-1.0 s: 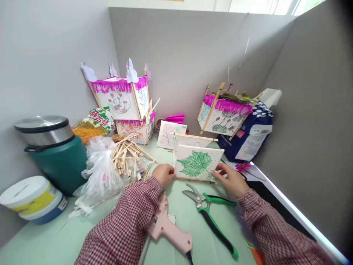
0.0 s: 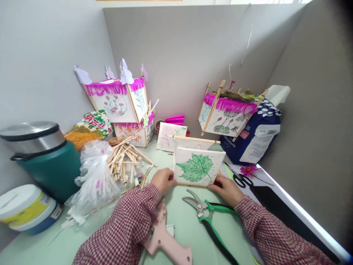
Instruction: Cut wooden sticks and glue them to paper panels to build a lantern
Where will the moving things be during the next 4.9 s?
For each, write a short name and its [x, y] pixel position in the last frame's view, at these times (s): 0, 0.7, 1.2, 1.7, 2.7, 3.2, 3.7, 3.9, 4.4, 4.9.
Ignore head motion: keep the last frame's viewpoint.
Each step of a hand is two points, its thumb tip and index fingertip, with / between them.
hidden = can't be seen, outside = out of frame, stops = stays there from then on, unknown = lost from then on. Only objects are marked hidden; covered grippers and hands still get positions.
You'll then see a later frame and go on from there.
pink hot glue gun: [162, 237] [160, 233] [219, 226] [265, 192] [213, 216] [184, 228] stops
wooden stick with black marks: hidden hidden hidden hidden hidden hidden [230, 170] [240, 167] [247, 161] [236, 156]
left hand: [175, 182]/[172, 183] [175, 177]/[174, 180] [174, 176]/[174, 177] [179, 165]/[178, 162] [181, 153]/[182, 150] [181, 152]/[181, 147] stops
right hand: [209, 185]/[207, 184] [166, 263]/[165, 227] [222, 243]/[211, 247] [264, 195]/[239, 192] [218, 231]/[215, 219] [222, 185]/[221, 188] [234, 174]/[235, 178] [259, 184]/[256, 191] [270, 184]/[266, 187] [262, 179]/[256, 182]

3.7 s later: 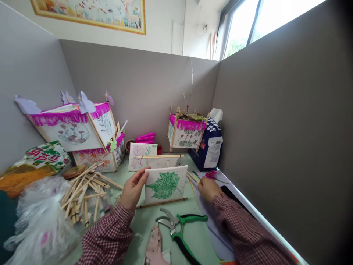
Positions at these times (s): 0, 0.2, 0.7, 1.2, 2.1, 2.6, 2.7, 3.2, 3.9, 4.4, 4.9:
wooden stick with black marks: [196, 180] [202, 176] [203, 171] [194, 169] [168, 163] [162, 168] stops
right hand: [199, 183]/[200, 186] [215, 188]/[215, 194] [217, 188]/[217, 191] [211, 186]/[209, 188] [194, 165]/[189, 163] [187, 169]/[181, 166] [188, 169]/[182, 166] [188, 169]/[181, 166] [187, 170]/[187, 159] [189, 167]/[186, 161] [190, 167]/[186, 164]

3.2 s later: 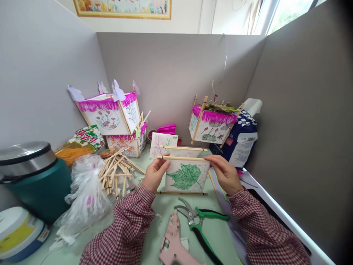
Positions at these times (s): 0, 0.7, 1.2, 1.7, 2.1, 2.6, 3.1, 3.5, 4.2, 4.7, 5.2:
pink hot glue gun: [174, 241] [174, 241] [174, 241] [174, 241] [174, 241] [173, 244] [201, 220] [208, 180] [191, 168] [189, 167] [194, 168]
left hand: [170, 162]/[170, 155] [168, 159]/[169, 156] [168, 159]/[170, 157] [169, 159]/[168, 158] [168, 159]/[168, 158] [167, 158]/[167, 159] [165, 157]/[166, 160] stops
right hand: [213, 163]/[205, 159] [211, 165]/[213, 153] [215, 161]/[210, 155] [216, 162]/[210, 159] [218, 162]/[218, 150] outside/[177, 236] [204, 235]/[193, 229] [208, 176]/[192, 186] [190, 158]/[179, 178] [187, 158]/[178, 177] [191, 157]/[184, 177]

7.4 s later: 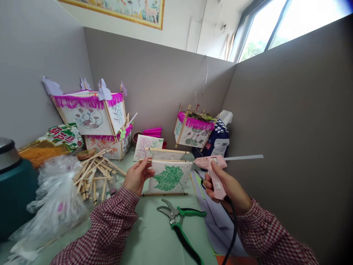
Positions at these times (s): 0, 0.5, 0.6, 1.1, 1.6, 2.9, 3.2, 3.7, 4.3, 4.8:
pink hot glue gun: [213, 169] [202, 176] [190, 174] [166, 169] [178, 170] [213, 170] [212, 174] [148, 241] [149, 237] [149, 237]
right hand: [211, 162]/[207, 179] [199, 168]/[195, 188] [189, 166]/[184, 186] [163, 162]/[160, 183] [176, 163]/[172, 182] [210, 164]/[206, 182] [209, 168]/[206, 186] outside/[157, 237] [191, 158]/[186, 157] [189, 155]/[187, 153]

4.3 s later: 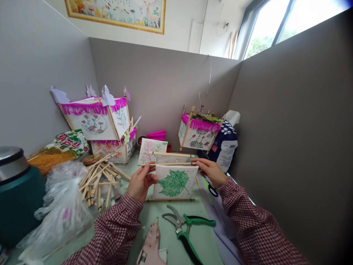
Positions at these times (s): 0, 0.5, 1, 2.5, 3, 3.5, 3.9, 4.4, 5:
wooden stick with black marks: [173, 164] [171, 161] [181, 158] [175, 163] stops
left hand: [151, 164]/[155, 163] [150, 164]/[153, 162] [153, 165]/[155, 162] [158, 169]/[155, 164] [158, 169]/[156, 165] [161, 170]/[158, 167] [161, 169]/[158, 167] [160, 169]/[158, 164] [166, 168]/[169, 162]
right hand: [196, 162]/[191, 161] [194, 159]/[192, 157] [208, 164]/[206, 162] [203, 166]/[201, 163] [203, 166]/[199, 163] [203, 166]/[199, 164] [203, 167]/[200, 164] [200, 169]/[197, 163] [197, 169]/[194, 166]

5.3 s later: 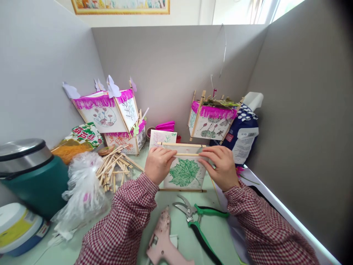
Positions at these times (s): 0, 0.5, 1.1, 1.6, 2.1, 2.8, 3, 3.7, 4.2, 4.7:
left hand: [175, 156]/[177, 153] [177, 157]/[181, 154] [178, 160]/[181, 153] [179, 158]/[181, 157] [176, 159]/[181, 155] [171, 156]/[172, 157] [170, 157]/[172, 155] [169, 156]/[171, 156] [161, 159]/[156, 152] [156, 190]/[158, 189]
right hand: [200, 159]/[199, 155] [191, 158]/[188, 154] [192, 161]/[188, 154] [193, 158]/[187, 154] [194, 159]/[189, 153] [198, 158]/[195, 158] [198, 158]/[196, 157] stops

